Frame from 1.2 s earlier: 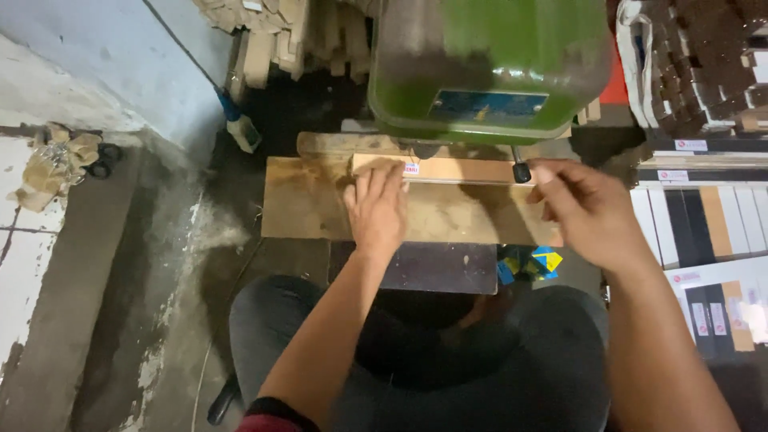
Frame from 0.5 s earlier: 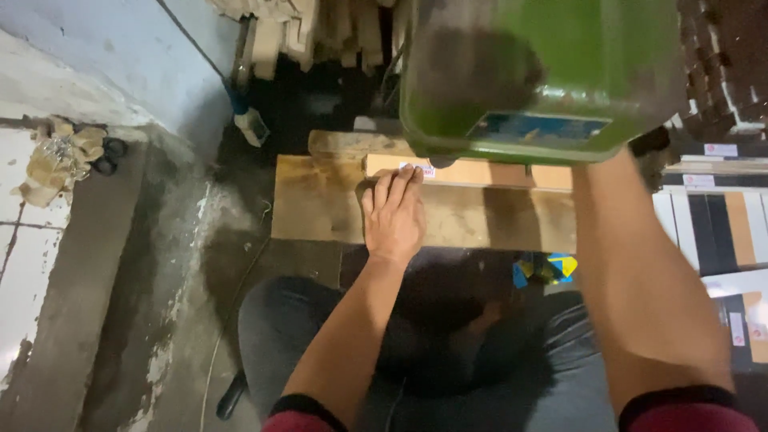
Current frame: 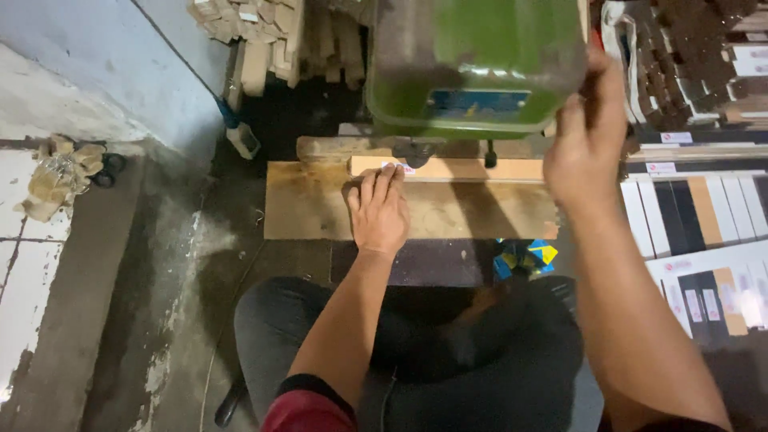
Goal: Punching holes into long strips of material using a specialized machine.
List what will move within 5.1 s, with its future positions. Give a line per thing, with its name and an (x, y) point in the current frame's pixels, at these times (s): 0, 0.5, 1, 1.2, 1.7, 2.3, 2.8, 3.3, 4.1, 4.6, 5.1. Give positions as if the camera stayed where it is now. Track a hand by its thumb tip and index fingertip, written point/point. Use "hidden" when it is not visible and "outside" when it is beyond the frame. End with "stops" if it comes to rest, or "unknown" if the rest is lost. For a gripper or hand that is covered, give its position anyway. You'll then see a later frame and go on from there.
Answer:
tan wooden strip with a label: (463, 169) (465, 171) (465, 169) (463, 169) (461, 168) (464, 169) (463, 169) (513, 176) (510, 170) (505, 170) (503, 167)
machine feed lever with black knobs: (491, 156) (537, 142) (536, 140) (542, 131) (494, 161) (497, 156) (510, 166) (510, 166) (510, 166) (510, 166) (520, 166)
left hand: (397, 196)/(399, 169) (399, 196)/(404, 170) (398, 196)/(405, 170) (399, 195)/(405, 171) (402, 194)/(405, 175) (402, 193)/(405, 174) (351, 172)/(347, 168) (395, 178)/(398, 174) (396, 173)/(397, 168) stops
right hand: (562, 87)/(561, 58) (539, 164)/(539, 139) (540, 158)/(538, 138) (547, 142)/(543, 124) (579, 57)/(570, 57) (523, 138)/(515, 147) (574, 170)/(568, 174) (625, 185)/(611, 192) (609, 176)/(601, 184) (538, 160)/(530, 157) (487, 126)/(483, 128)

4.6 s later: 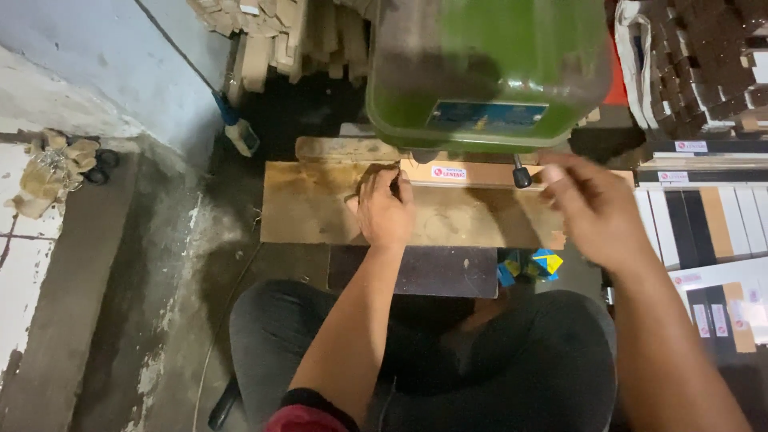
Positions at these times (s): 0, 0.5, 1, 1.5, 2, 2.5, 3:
machine feed lever with black knobs: (521, 174) (531, 173) (517, 177) (546, 152) (546, 151) (578, 124) (510, 175)
right hand: (552, 170)/(542, 165) (498, 132)/(493, 134) (583, 45)/(582, 8) (553, 187)/(553, 151) (554, 181)/(552, 150) (578, 131)/(582, 107) (582, 49)/(589, 28)

